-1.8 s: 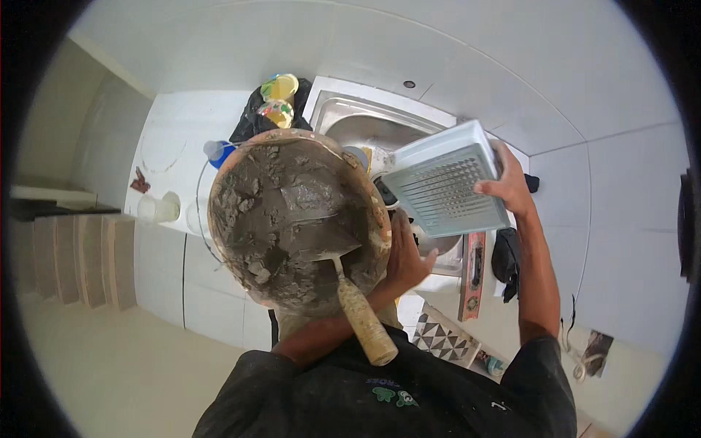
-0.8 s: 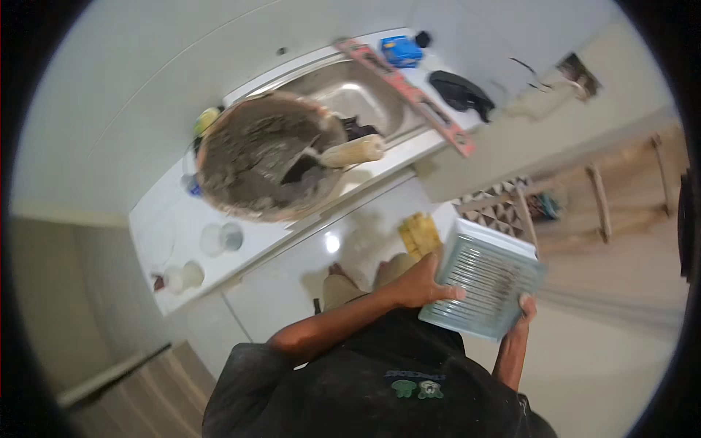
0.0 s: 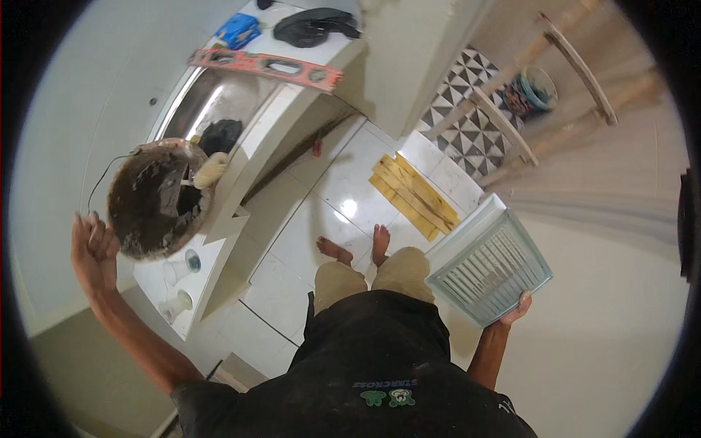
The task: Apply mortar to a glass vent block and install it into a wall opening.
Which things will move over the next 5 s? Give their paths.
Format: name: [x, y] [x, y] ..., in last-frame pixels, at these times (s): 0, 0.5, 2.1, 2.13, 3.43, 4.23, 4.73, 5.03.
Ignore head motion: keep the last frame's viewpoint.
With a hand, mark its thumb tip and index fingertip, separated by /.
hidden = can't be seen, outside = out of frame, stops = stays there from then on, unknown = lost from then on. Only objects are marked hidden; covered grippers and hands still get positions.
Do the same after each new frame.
ribbed glass vent block: [490, 264] [483, 282] [409, 189] [409, 190] [389, 185] stops
bucket of mortar: [160, 200] [348, 171] [343, 166] [343, 166] [355, 181] [357, 165] stops
wooden-handled trowel: [189, 182] [189, 182] [189, 182] [189, 182] [357, 205] [356, 177] [354, 188] [367, 185]
left hand: [72, 209]/[89, 208] [262, 161]/[273, 172] [310, 165]/[309, 166] [308, 165]/[307, 166] [331, 176]/[329, 182] [333, 162]/[331, 169] [336, 168]/[334, 174] [331, 167]/[330, 169]
right hand: [523, 293]/[512, 260] [510, 316]/[507, 286] [407, 191]/[429, 173] [408, 190]/[430, 173] [352, 212]/[354, 214] [366, 189]/[366, 180] [360, 206]/[360, 195] [374, 196]/[368, 188]

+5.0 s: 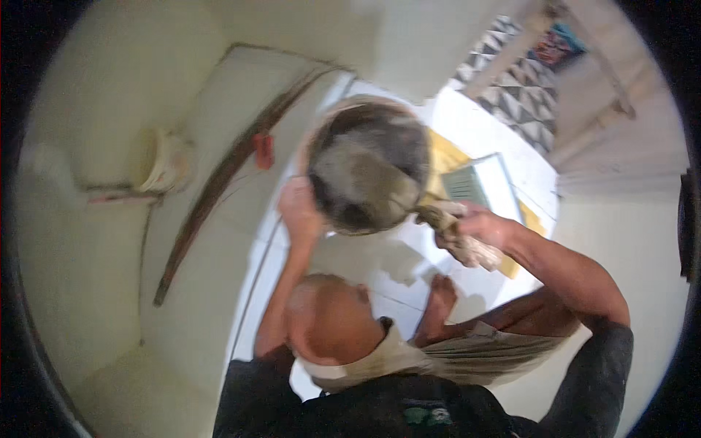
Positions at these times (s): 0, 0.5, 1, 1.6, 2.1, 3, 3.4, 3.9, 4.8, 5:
ribbed glass vent block: [482, 188] [482, 188] [490, 196] [490, 195] [501, 195] [489, 195] [487, 199] [494, 197] [504, 209] [502, 209]
bucket of mortar: [366, 165] [334, 161] stops
wooden-handled trowel: [414, 208] [519, 199] [545, 236] [494, 257] [474, 258] [529, 257] [514, 222] [547, 249] [511, 259] [503, 280]
left hand: [305, 181]/[304, 189] [253, 191]/[243, 194] [441, 187]/[468, 143] [465, 203]/[488, 157] [466, 204]/[484, 154] [461, 205]/[479, 154] [458, 206]/[478, 155] [457, 204]/[478, 154] [486, 227]/[484, 172] [484, 224]/[477, 169]
right hand: [454, 238]/[422, 217] [558, 255]/[526, 227] [546, 289]/[534, 261] [482, 281]/[499, 265] [474, 278]/[478, 271] [522, 275]/[527, 259] [517, 238]/[524, 226] [529, 283]/[534, 269] [521, 278]/[507, 277] [512, 304]/[496, 307]

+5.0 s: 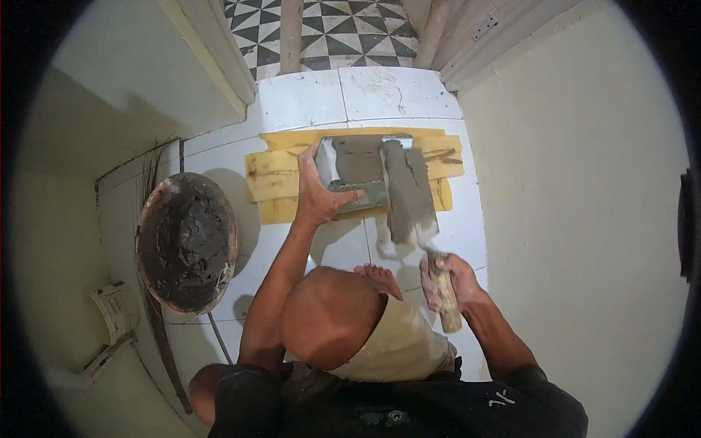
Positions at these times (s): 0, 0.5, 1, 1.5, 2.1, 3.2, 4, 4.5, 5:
ribbed glass vent block: [359, 170] [362, 168] [349, 166] [360, 166] [353, 171] [364, 182] [346, 183] [361, 169] [327, 179]
wooden-handled trowel: [422, 233] [469, 195] [425, 209] [449, 210] [454, 163] [188, 240] [424, 163] [386, 230] [390, 214]
left hand: [361, 193]/[317, 143] [345, 197]/[308, 146] [351, 201]/[323, 141] [344, 204]/[316, 145] [329, 210]/[306, 147] [351, 194]/[337, 147] [334, 203]/[307, 148] [336, 198]/[310, 146] [332, 205]/[309, 147]
right hand: [443, 257]/[428, 269] [464, 242]/[463, 240] [438, 229]/[444, 218] [459, 230]/[464, 219] [464, 187]/[465, 176] [193, 229]/[194, 215] [452, 219]/[453, 202] [394, 255]/[404, 245] [392, 244]/[400, 230]

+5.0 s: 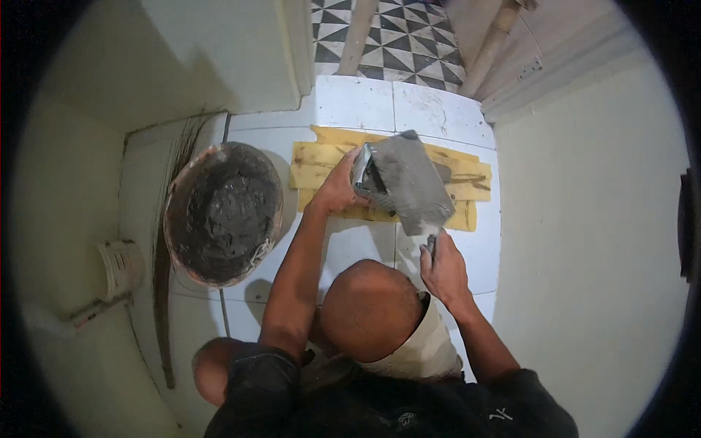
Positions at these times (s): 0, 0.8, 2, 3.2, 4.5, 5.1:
ribbed glass vent block: [378, 178] [398, 181] [401, 183] [392, 193] stops
bucket of mortar: [223, 214] [223, 214] [223, 214] [231, 209] [270, 211] [273, 210]
wooden-handled trowel: [427, 222] [456, 246] [480, 245] [257, 162] [287, 177] [299, 234]
left hand: [372, 205]/[360, 147] [369, 207]/[356, 149] [370, 209]/[357, 150] [159, 238]/[149, 248] [205, 221]/[207, 231] [208, 223]/[213, 233]
right hand: [425, 250]/[434, 238] [444, 270]/[451, 263] [466, 265]/[469, 262] [338, 173]/[332, 152] [312, 204]/[315, 197] [321, 254]/[336, 246]

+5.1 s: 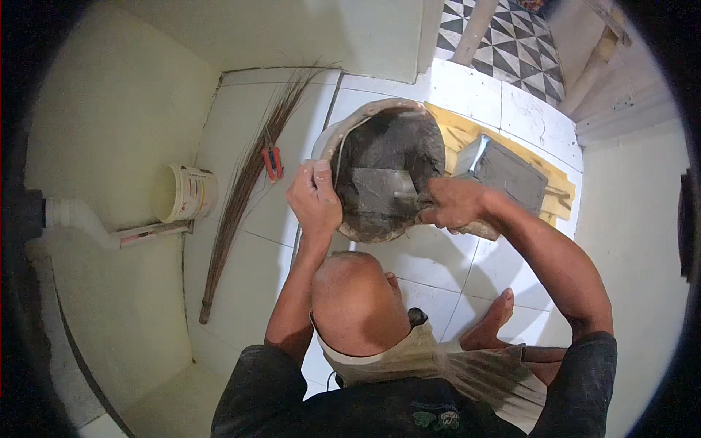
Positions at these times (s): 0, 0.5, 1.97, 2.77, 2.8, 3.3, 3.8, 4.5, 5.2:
bucket of mortar: [382, 170] [305, 157] [358, 160] stops
wooden-handled trowel: [407, 197] [436, 207] [465, 252] [474, 270] [477, 270] [487, 235] [460, 256] [465, 247] [459, 263]
left hand: [322, 161]/[321, 174] [239, 165]/[248, 173] [431, 173]/[430, 141] [443, 170]/[448, 138] [445, 170]/[450, 138] [446, 174]/[447, 139] [444, 174]/[446, 143] [443, 175]/[445, 145] [449, 180]/[453, 149]
right hand: [425, 221]/[438, 218] [469, 260]/[455, 252] [445, 271]/[456, 271] [451, 282]/[460, 283] [452, 284]/[460, 286] [461, 243]/[470, 240] [432, 270]/[447, 266] [469, 271]/[458, 272] [441, 282]/[445, 285]

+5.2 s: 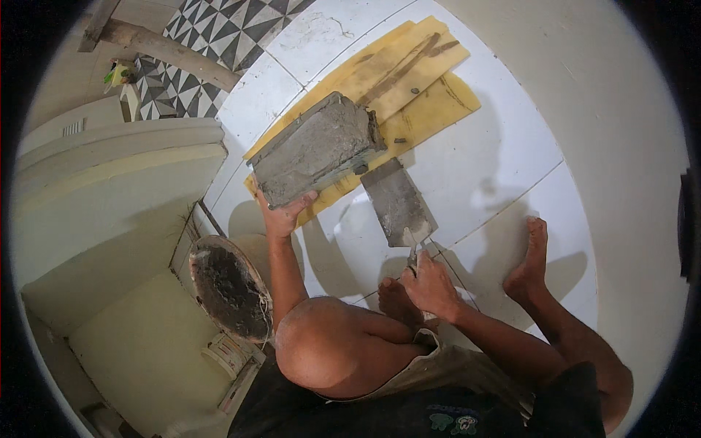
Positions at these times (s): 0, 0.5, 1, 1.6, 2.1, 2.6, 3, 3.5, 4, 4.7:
ribbed glass vent block: [314, 151] [314, 153] [313, 151] [309, 139] [310, 140] [310, 144] [310, 153] [306, 159] [301, 165] [306, 170]
wooden-handled trowel: [411, 233] [402, 232] [444, 215] [418, 239] [400, 234] [405, 243] [415, 209] [445, 211] [391, 210] [419, 198]
left hand: [312, 193]/[286, 169] [313, 195]/[285, 171] [311, 196]/[283, 168] [297, 182]/[276, 153] [301, 185]/[281, 157] [305, 188]/[283, 160] [302, 197]/[280, 169] [300, 201]/[277, 177] [303, 206]/[274, 180] [305, 211]/[282, 190]
right hand: [407, 271]/[419, 263] [399, 266]/[410, 260] [438, 262]/[444, 247] [400, 284]/[413, 267] [389, 276]/[400, 259] [404, 295]/[404, 283] [397, 252]/[409, 232] [431, 261]/[435, 251] [413, 227]/[419, 238] [445, 208]/[449, 218]

